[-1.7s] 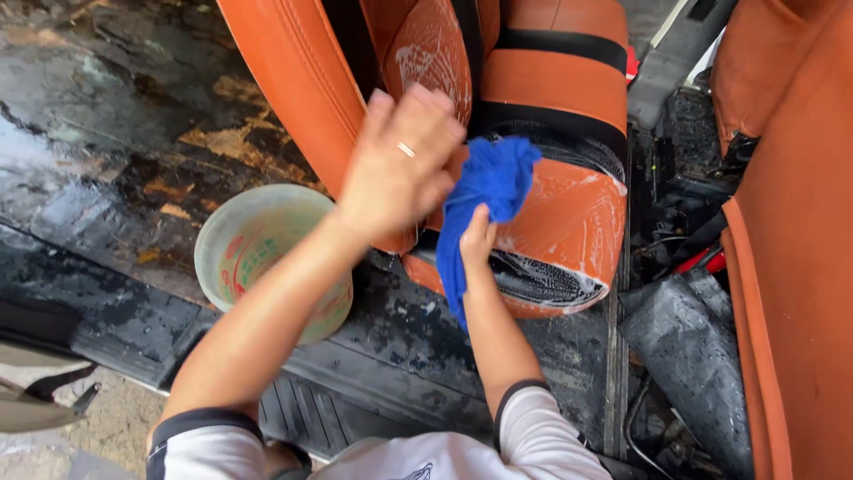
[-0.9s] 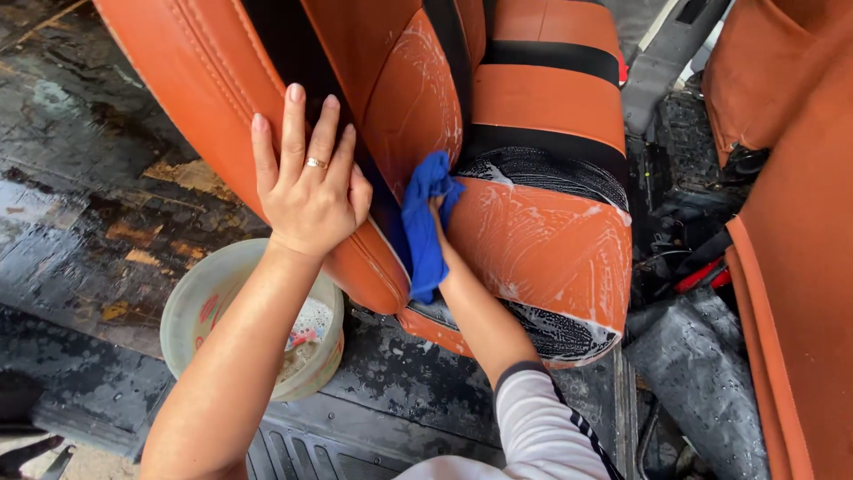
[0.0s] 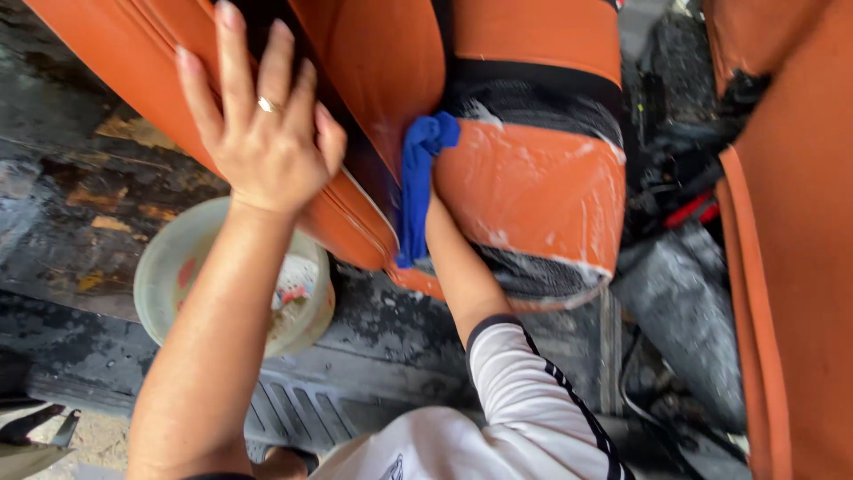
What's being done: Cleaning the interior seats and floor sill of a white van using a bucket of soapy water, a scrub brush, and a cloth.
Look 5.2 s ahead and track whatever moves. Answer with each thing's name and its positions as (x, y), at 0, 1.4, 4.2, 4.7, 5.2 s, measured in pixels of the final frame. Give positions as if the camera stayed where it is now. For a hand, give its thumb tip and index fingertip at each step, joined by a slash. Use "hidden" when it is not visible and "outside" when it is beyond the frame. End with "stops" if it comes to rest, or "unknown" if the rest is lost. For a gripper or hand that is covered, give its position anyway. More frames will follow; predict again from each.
blue cleaning cloth: (418, 176) (584, 252) (459, 340) (477, 392) (391, 317)
translucent printed plastic bucket: (237, 280) (237, 280) (237, 280) (276, 306) (305, 367)
left hand: (307, 112)/(302, 68) (350, 186)/(345, 163) unknown
right hand: (406, 120)/(419, 109) (580, 225)/(615, 191) (494, 361)/(496, 341) (532, 426)/(526, 437) (368, 327)/(368, 324)

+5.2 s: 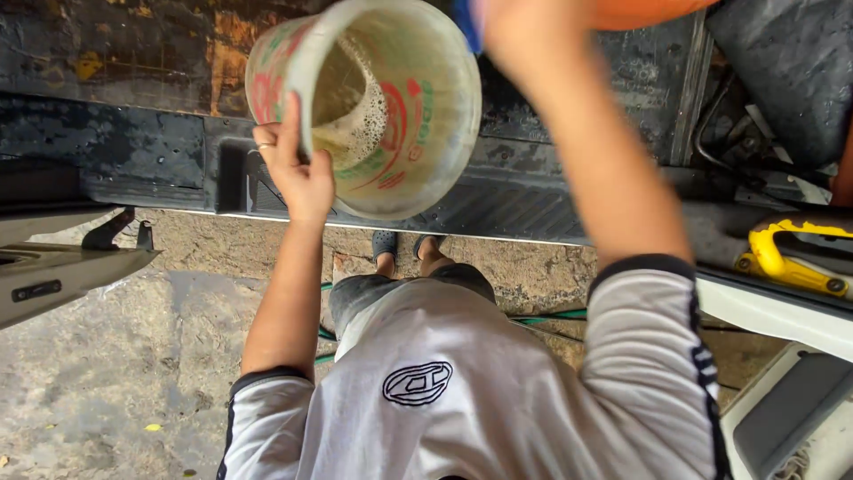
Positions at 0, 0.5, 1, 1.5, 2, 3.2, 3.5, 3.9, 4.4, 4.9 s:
blue cleaning cloth: (467, 24) outside stops
translucent printed plastic bucket: (367, 107) (364, 80) (344, 87) (290, 86) (523, 113) stops
blue scrub brush with red handle: (321, 95) (318, 107) (315, 121) (546, 121) (641, 191) (669, 137) (666, 135) (660, 166) (638, 168) (635, 107)
left hand: (314, 153)/(289, 93) (347, 168)/(347, 120) (271, 148)/(229, 92) (223, 160)/(187, 119) (659, 142)/(677, 126) (691, 94)/(699, 83) (674, 114)/(683, 101) (666, 110)/(677, 98) stops
right hand: (452, 21)/(448, 20) (296, 122)/(288, 113) (333, 119)/(326, 110) (538, 144)/(557, 127) (637, 202)/(665, 193) (658, 153)/(689, 142) (661, 143)/(688, 127) (655, 173)/(679, 161) (630, 167)/(662, 160) (631, 115)/(644, 101)

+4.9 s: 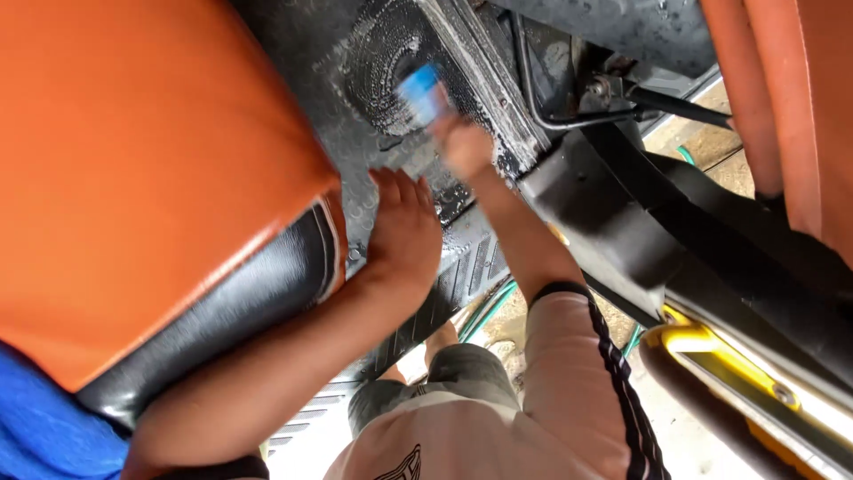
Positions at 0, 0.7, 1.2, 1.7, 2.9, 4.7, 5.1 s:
translucent printed plastic bucket: (265, 454) (265, 454) (265, 454) outside outside outside outside
blue scrub brush with red handle: (424, 97) (359, 242) (341, 248) (384, 269) outside hidden (415, 107)
left hand: (419, 223)/(418, 175) (300, 338)/(308, 311) (298, 346)/(280, 307) outside outside (344, 285)/(282, 241) (355, 293)/(304, 245)
right hand: (422, 131)/(420, 111) (387, 256)/(383, 237) (359, 265)/(356, 238) (393, 295)/(393, 270) outside (328, 220)/(313, 183) (411, 140)/(407, 143)

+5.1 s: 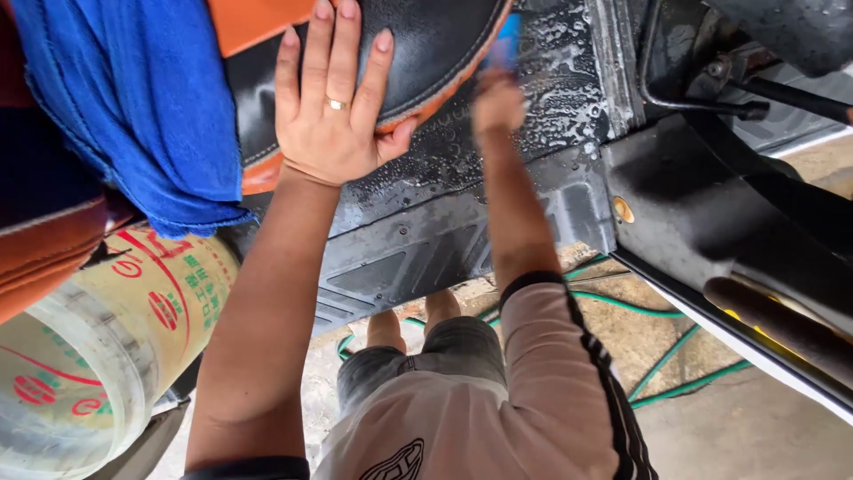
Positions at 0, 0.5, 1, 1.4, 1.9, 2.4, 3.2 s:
blue scrub brush with red handle: (503, 48) (558, 137) (496, 173) (373, 211) (352, 199) (288, 217) hidden
left hand: (406, 117)/(380, 32) (362, 237)/(339, 202) (318, 261)/(293, 249) (315, 255)/(289, 244) (303, 257)/(279, 243) (285, 270)/(260, 265) (272, 277)/(250, 276)
right hand: (487, 80)/(481, 85) (534, 161)/(530, 153) (498, 194)/(504, 175) (404, 222)/(404, 192) (380, 206)/(370, 180) (311, 206)/(307, 192) (278, 196)/(272, 181)

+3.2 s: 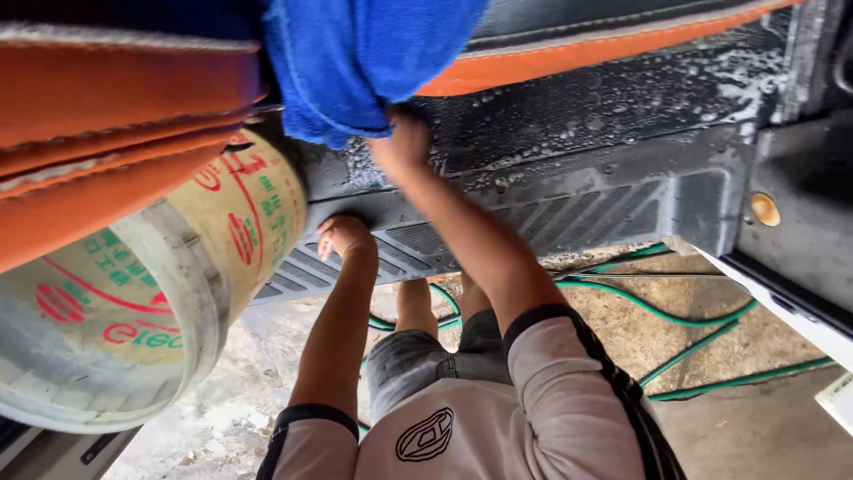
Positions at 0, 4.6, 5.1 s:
blue scrub brush with red handle: hidden (541, 183) (383, 205)
right hand: (379, 144)/(375, 126) (518, 205)/(535, 193) (399, 236)/(406, 220)

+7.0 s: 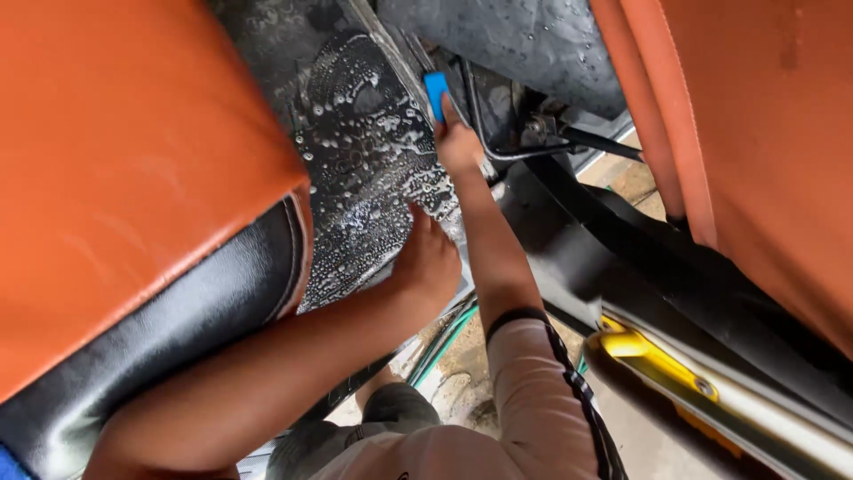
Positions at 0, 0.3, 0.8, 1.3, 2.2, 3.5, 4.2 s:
blue scrub brush with red handle: (437, 97) (422, 74) (324, 44) (288, 84) (341, 98) (451, 223) hidden
left hand: (443, 266)/(436, 241) (440, 258)/(439, 217) (442, 223)/(434, 178) (448, 228)/(436, 188) (431, 238)/(416, 201) (458, 227)/(444, 205) (483, 185)/(484, 137)
right hand: (437, 123)/(446, 94) (426, 101)/(432, 68) (335, 89)/(340, 75) (327, 122)/(325, 119) (359, 146)/(372, 157) (447, 241)/(465, 220) unknown

